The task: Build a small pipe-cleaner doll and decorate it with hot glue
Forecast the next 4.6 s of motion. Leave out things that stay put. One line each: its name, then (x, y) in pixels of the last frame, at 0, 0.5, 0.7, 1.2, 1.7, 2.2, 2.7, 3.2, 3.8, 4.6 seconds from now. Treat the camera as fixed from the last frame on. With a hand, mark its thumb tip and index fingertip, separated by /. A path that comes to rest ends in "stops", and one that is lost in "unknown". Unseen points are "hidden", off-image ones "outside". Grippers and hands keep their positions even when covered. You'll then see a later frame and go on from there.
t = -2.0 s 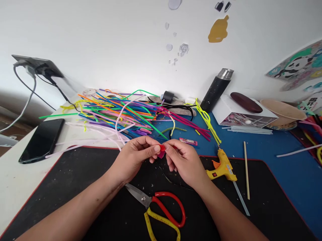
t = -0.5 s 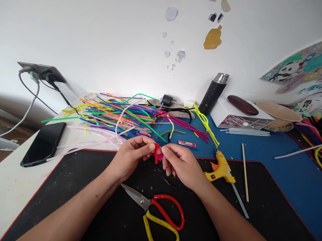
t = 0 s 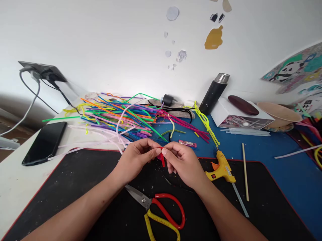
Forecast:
left hand: (163, 149)/(159, 152) (160, 146)/(159, 155) (162, 148)/(158, 155) (162, 147)/(157, 155) (162, 149)/(158, 155) (165, 149)/(159, 155) (163, 148)/(158, 155) (158, 142)/(157, 148) (168, 164)/(161, 162) (160, 154)/(161, 154)

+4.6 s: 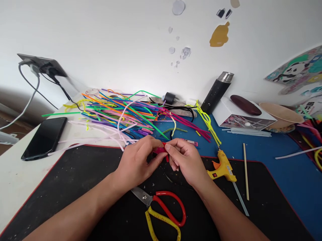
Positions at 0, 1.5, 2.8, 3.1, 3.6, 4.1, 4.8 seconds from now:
left hand: (162, 151)/(163, 151) (163, 148)/(164, 146) (161, 144)/(158, 139) (162, 141)/(157, 143) (162, 146)/(163, 141) (159, 145)/(162, 142) (163, 146)/(162, 145)
right hand: (165, 143)/(165, 151) (164, 145)/(163, 151) (161, 149)/(161, 156) (163, 147)/(161, 153) (165, 145)/(164, 151) stops

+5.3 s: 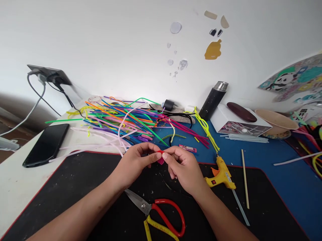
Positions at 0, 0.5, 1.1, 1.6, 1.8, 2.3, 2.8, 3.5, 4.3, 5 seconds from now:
left hand: (165, 154)/(160, 154) (163, 154)/(160, 153) (163, 154)/(158, 153) (163, 154)/(159, 151) (163, 159)/(163, 149) (159, 156)/(163, 154) (161, 157)/(165, 155) (161, 154)/(160, 150) (160, 157)/(160, 147) (161, 154)/(159, 150)

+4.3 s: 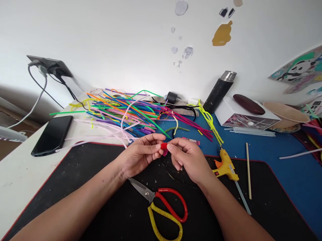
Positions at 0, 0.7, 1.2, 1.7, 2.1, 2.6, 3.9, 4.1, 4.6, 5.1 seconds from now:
left hand: (163, 147)/(163, 138) (165, 144)/(162, 141) (165, 144)/(163, 140) (167, 146)/(163, 144) (168, 145)/(164, 143) (169, 144)/(164, 142) (163, 138)/(163, 137) (162, 137)/(161, 138) (168, 145)/(164, 146) (167, 144)/(163, 145)

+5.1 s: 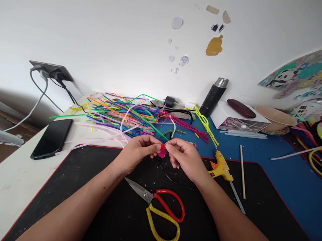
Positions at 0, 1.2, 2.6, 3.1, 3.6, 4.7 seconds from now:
left hand: (165, 146)/(161, 147) (165, 144)/(163, 146) (165, 143)/(164, 145) (166, 143)/(164, 145) (166, 144)/(163, 147) (169, 147)/(165, 141)

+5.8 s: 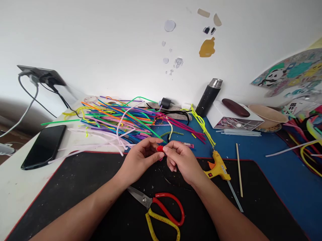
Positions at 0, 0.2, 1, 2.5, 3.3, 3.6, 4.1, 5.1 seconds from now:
left hand: (165, 153)/(163, 144) (163, 153)/(163, 150) (163, 154)/(164, 147) (164, 153)/(159, 155) stops
right hand: (162, 145)/(165, 153) (162, 147)/(165, 155) (163, 147)/(166, 154) (164, 145)/(167, 153) (164, 146)/(168, 154) (164, 146)/(167, 154) (169, 141)/(166, 149) (164, 145)/(165, 150)

